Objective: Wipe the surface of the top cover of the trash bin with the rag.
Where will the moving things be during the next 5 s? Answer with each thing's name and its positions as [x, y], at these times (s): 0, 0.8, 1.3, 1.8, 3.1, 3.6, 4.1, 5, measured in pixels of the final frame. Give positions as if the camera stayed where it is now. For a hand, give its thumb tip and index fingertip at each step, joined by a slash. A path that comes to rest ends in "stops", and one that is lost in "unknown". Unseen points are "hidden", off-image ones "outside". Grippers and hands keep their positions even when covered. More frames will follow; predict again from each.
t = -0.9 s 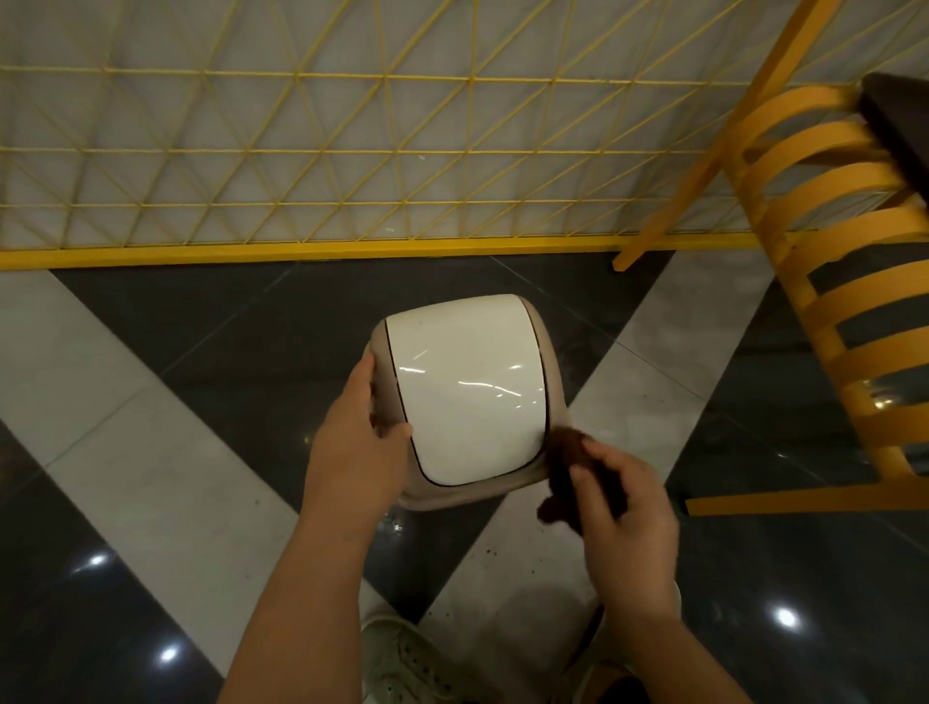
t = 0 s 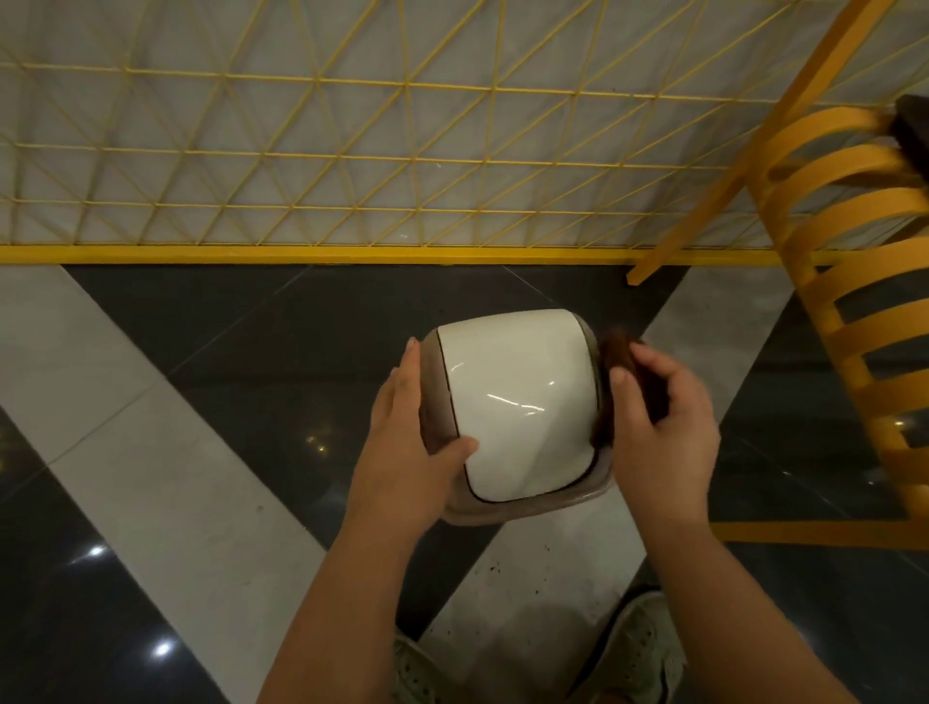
dark brown rag: [627, 383] [494, 363] [547, 402] [507, 368] [605, 437] [608, 436] [610, 437] [648, 460]
left hand: [477, 439]/[412, 331] [454, 430]/[433, 330] [452, 394]/[437, 295] [423, 370]/[449, 319] [463, 408]/[456, 324] [488, 420]/[454, 324] [487, 419]/[452, 324] [702, 467]/[666, 411]
right hand: [623, 373]/[637, 342] [479, 449]/[458, 410] [562, 425]/[547, 392] [466, 447]/[455, 385] [623, 419]/[608, 399] [622, 411]/[614, 389] [620, 421]/[613, 396] [672, 468]/[692, 364]

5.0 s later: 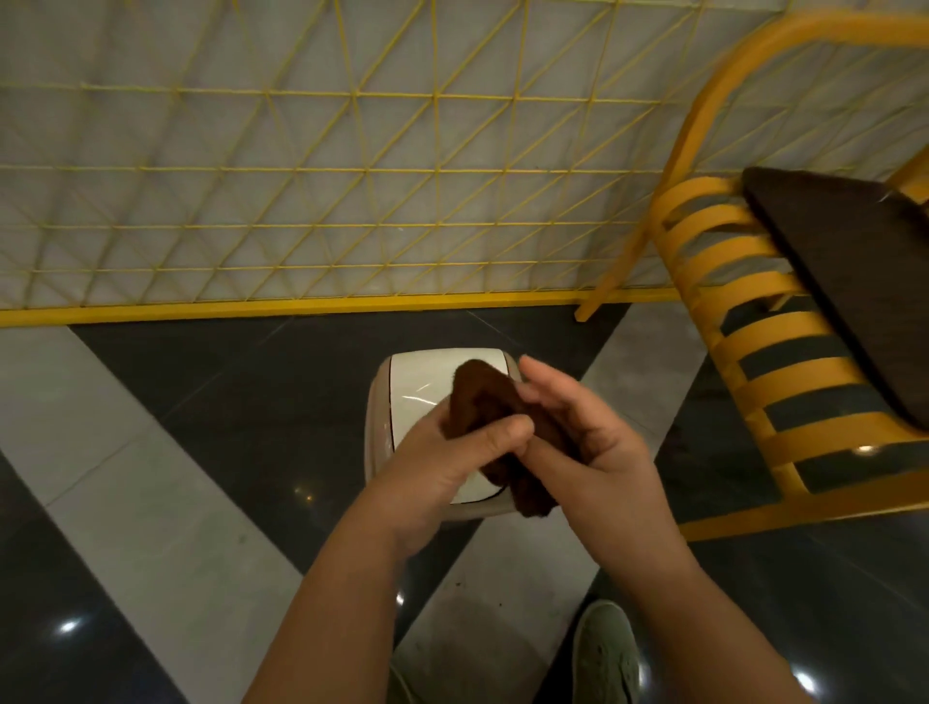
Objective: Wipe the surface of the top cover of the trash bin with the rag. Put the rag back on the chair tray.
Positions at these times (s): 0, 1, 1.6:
dark brown rag: [505, 433] [781, 330] [903, 280]
left hand: [533, 431]/[529, 403] [750, 322]/[702, 294] [887, 236]/[891, 225]
right hand: [519, 436]/[522, 363] [839, 306]/[831, 297] outside

